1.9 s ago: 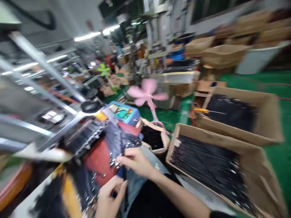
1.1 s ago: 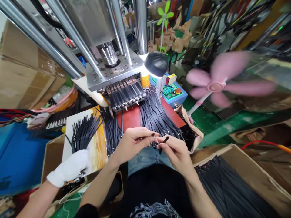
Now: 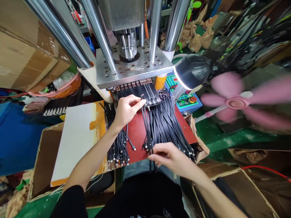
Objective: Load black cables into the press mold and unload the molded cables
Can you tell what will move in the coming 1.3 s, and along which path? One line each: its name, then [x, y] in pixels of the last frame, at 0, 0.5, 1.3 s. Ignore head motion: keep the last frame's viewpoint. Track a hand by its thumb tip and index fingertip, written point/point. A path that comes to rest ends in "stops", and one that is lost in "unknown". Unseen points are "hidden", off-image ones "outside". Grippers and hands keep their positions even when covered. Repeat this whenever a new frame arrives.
pair of flat black cables: [148, 130] [150, 95] [151, 94]
left hand: [146, 101]/[142, 106] [148, 100]/[150, 92] [155, 110]/[155, 98]
right hand: [147, 156]/[158, 164] [144, 86]/[151, 92] [156, 88]/[151, 87]

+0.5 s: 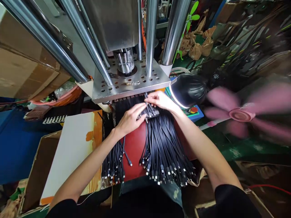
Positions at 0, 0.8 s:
left hand: [145, 113]/[148, 105] [154, 123]/[153, 111]
right hand: [141, 99]/[149, 105] [154, 100]/[149, 99]

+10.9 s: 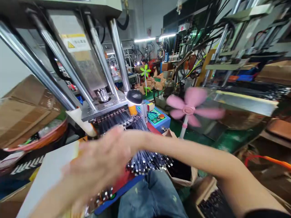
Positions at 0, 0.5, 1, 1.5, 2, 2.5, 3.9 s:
bunch of molded black cables: hidden [111, 126] [109, 123] [139, 178] [138, 198] [82, 171] [72, 177]

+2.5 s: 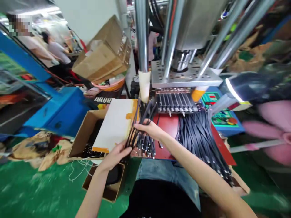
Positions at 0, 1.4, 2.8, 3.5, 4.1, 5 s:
bunch of molded black cables: [138, 126] [126, 122] stops
pair of flat black cables: hidden [167, 148] [171, 140] [169, 137] [163, 100] [163, 103]
left hand: [134, 147]/[136, 144] [172, 159]/[172, 161] [178, 134]/[173, 140] [174, 128]/[174, 134] [158, 95]/[160, 93] [165, 117]/[166, 108]
right hand: [131, 125]/[134, 128] [197, 159]/[184, 167] [168, 146]/[165, 154] [166, 139]/[168, 147] [163, 97]/[168, 103] [171, 103]/[164, 101]

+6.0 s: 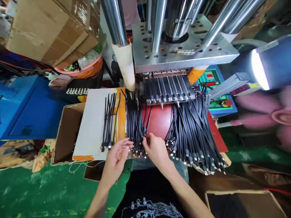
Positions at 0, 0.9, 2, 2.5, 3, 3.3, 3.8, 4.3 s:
flat black cable: [145, 126] [153, 141] [160, 143] [160, 143] [162, 140] [166, 136] [163, 134] [165, 140]
flat black cable: hidden hidden hidden hidden [191, 134] [173, 160] [165, 139] [170, 138]
left hand: [128, 146]/[130, 140] [159, 143]/[156, 145] [170, 146]/[168, 147] [170, 147]/[168, 148] [170, 144]/[170, 147] [172, 140]/[175, 140] [170, 156]/[170, 160] [176, 128]/[172, 136]
right hand: [145, 139]/[146, 143] [173, 145]/[170, 144] [173, 138]/[172, 138] [172, 138]/[172, 139] [193, 130]/[195, 136] [177, 153]/[178, 163] [162, 140]/[162, 147] [166, 139]/[163, 144]

